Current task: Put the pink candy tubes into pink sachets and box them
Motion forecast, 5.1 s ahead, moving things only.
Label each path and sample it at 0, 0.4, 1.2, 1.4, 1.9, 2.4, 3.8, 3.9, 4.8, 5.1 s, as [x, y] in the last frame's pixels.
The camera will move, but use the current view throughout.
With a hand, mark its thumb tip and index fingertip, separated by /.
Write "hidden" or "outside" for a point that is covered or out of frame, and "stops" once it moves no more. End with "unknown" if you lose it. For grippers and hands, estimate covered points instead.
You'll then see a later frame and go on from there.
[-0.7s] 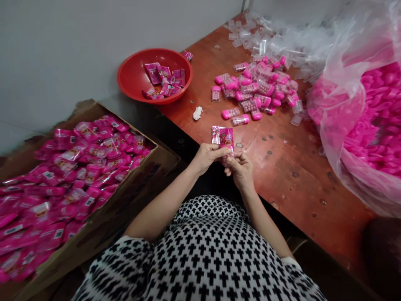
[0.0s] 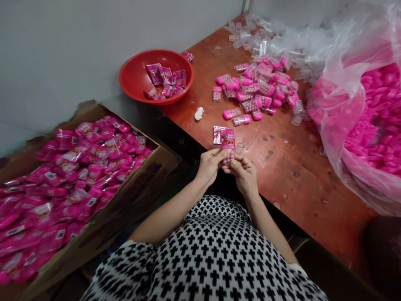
pink printed sachet: [228, 140] [221, 143] [203, 148] [199, 149] hidden hidden hidden hidden hidden hidden
pink-capped candy tube: [229, 154] [223, 151] [207, 153] [203, 153] hidden hidden hidden hidden hidden hidden
pink printed sachet: [218, 135] [218, 135] [218, 135] [218, 135] [218, 135] [222, 134] [220, 145] [220, 145] [224, 147] [227, 144]
pink-capped candy tube: [242, 120] [242, 120] [242, 120] [242, 120] [242, 120] [242, 120] [254, 115] [254, 115] [232, 160] [233, 158]
left hand: [232, 151]/[231, 154] [229, 157]/[228, 159] [211, 153]/[211, 160] [208, 155]/[207, 161] [130, 141]/[147, 136] [222, 138]/[226, 136] [221, 145]/[219, 148] [220, 146]/[218, 148] [222, 142]/[220, 145] [229, 143]/[226, 146]
right hand: [233, 160]/[233, 156] [228, 157]/[231, 160] [214, 156]/[218, 159] [210, 155]/[214, 158] [219, 150]/[220, 153] [231, 149]/[230, 153] [235, 114]/[244, 119] [236, 113]/[249, 116] [232, 164]/[232, 163] [232, 161]/[232, 161]

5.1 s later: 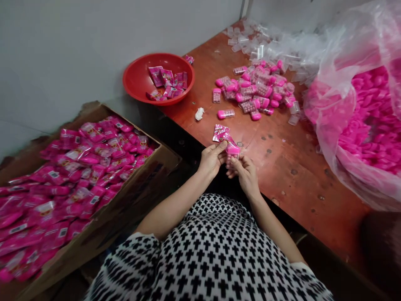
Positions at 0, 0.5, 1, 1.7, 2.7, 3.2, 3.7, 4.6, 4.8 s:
pink printed sachet: [227, 141] [230, 137] [233, 137] [237, 155] [227, 138] [225, 143] hidden hidden hidden
pink-capped candy tube: [233, 155] [233, 152] [234, 154] [233, 168] [230, 153] [228, 150] hidden hidden hidden
left hand: [229, 141]/[226, 144] [235, 146]/[233, 152] [239, 147]/[235, 154] [238, 163]/[234, 166] [229, 144]/[228, 148] [233, 155]/[233, 160] [184, 123]/[179, 117] [221, 137]/[225, 133] [222, 136]/[225, 132]
right hand: [232, 158]/[232, 159] [232, 157]/[232, 157] [235, 154]/[233, 157] [234, 145]/[237, 139] [231, 159]/[233, 155] [230, 154]/[235, 154] [230, 148]/[232, 152] [231, 151]/[233, 156] [234, 142]/[236, 142]

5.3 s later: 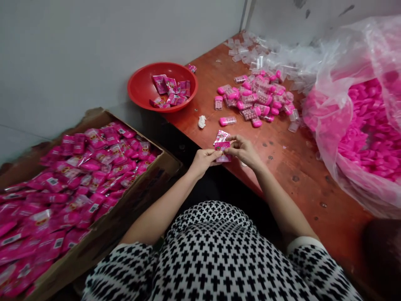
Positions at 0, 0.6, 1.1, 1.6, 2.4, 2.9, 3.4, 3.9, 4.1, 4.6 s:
pink printed sachet: [222, 151] [204, 142] [207, 143] [207, 148] [221, 140] [229, 143] [222, 144] [186, 141] [111, 142] hidden
pink-capped candy tube: [227, 121] [229, 117] [229, 130] [224, 156] [227, 156] [230, 156] [224, 159] [192, 143] [113, 142] hidden
left hand: [223, 151]/[224, 156] [211, 145]/[210, 149] [211, 142]/[212, 147] [209, 141]/[209, 146] [224, 144]/[222, 149] [232, 151]/[228, 159] [226, 150]/[224, 157] [187, 147]/[196, 148] [142, 139]/[163, 133] [226, 140]/[228, 136]
right hand: [225, 151]/[226, 142] [231, 119]/[232, 120] [225, 135]/[231, 133] [223, 160]/[223, 163] [226, 159]/[225, 164] [230, 157]/[227, 163] [232, 162]/[229, 160] [226, 156]/[227, 158] [231, 154]/[231, 157] [240, 144]/[240, 147]

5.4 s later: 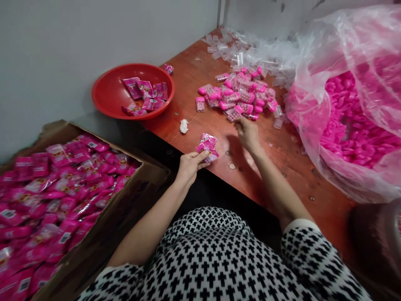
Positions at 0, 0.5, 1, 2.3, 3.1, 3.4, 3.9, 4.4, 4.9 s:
pink printed sachet: [207, 152] [203, 154] [197, 152] [212, 149] [208, 151] [210, 153] [204, 158] hidden hidden
pink-capped candy tube: [240, 125] [234, 135] [224, 160] [219, 163] [215, 164] [215, 166] [208, 164] hidden hidden
left hand: [210, 152]/[208, 155] [205, 151]/[205, 153] [199, 147]/[199, 150] [222, 156]/[220, 162] [218, 159]/[215, 164] [217, 161]/[214, 167] [217, 169]/[216, 172] [195, 148]/[189, 136] [207, 145]/[207, 140]
right hand: [236, 125]/[232, 124] [235, 137]/[236, 129] [224, 161]/[224, 164] [219, 164]/[217, 165] [214, 168]/[216, 166] [218, 168]/[217, 169] [213, 166]/[218, 165] [219, 156]/[221, 159] [216, 147]/[218, 144]

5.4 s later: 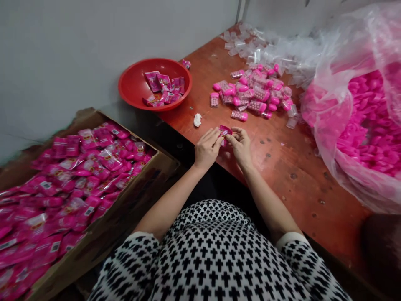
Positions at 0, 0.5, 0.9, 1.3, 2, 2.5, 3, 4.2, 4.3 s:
pink printed sachet: [224, 136] [216, 145] [207, 138] [203, 143] [219, 140] [220, 139] [225, 141] [157, 140] [120, 140]
pink-capped candy tube: [239, 115] [237, 115] [244, 121] [258, 133] [229, 152] [229, 152] [230, 154] [164, 138] [122, 139]
left hand: [222, 139]/[221, 131] [220, 145]/[217, 150] [210, 143]/[210, 146] [208, 137]/[207, 142] [223, 136]/[221, 142] [229, 141]/[225, 148] [231, 146]/[229, 152] [159, 141]/[177, 137] [135, 135]/[160, 128]
right hand: [227, 135]/[231, 130] [227, 119]/[230, 118] [242, 124]/[238, 122] [255, 133]/[254, 132] [232, 154]/[235, 149] [231, 154]/[234, 151] [231, 154]/[235, 151] [223, 154]/[227, 151] [227, 151]/[230, 151]

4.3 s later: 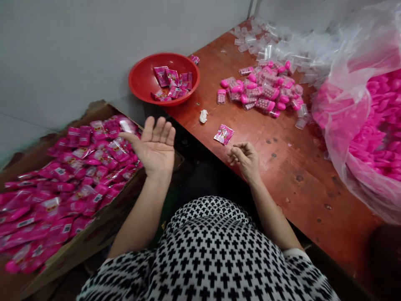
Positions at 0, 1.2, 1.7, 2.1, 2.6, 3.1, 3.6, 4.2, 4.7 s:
pink printed sachet: [224, 135] [216, 135] [193, 129] [189, 128] [212, 129] [224, 129] [223, 136] [216, 140] [197, 135]
pink-capped candy tube: [221, 96] [221, 96] [219, 93] [218, 121] [222, 145] [229, 144] [226, 149] [220, 152] [204, 141]
left hand: [143, 127]/[167, 121] [219, 137]/[219, 142] [197, 130]/[198, 134] [193, 127]/[193, 131] [215, 129]/[217, 134] [230, 137]/[228, 143] [230, 146]/[228, 154] [222, 146]/[221, 154] [199, 143]/[204, 146]
right hand: [232, 148]/[235, 148] [221, 132]/[222, 126] [216, 97]/[221, 98] [215, 126]/[217, 134] [221, 151]/[221, 157] [227, 151]/[225, 156] [225, 152]/[223, 159] [223, 155]/[221, 157] [221, 151]/[224, 152]

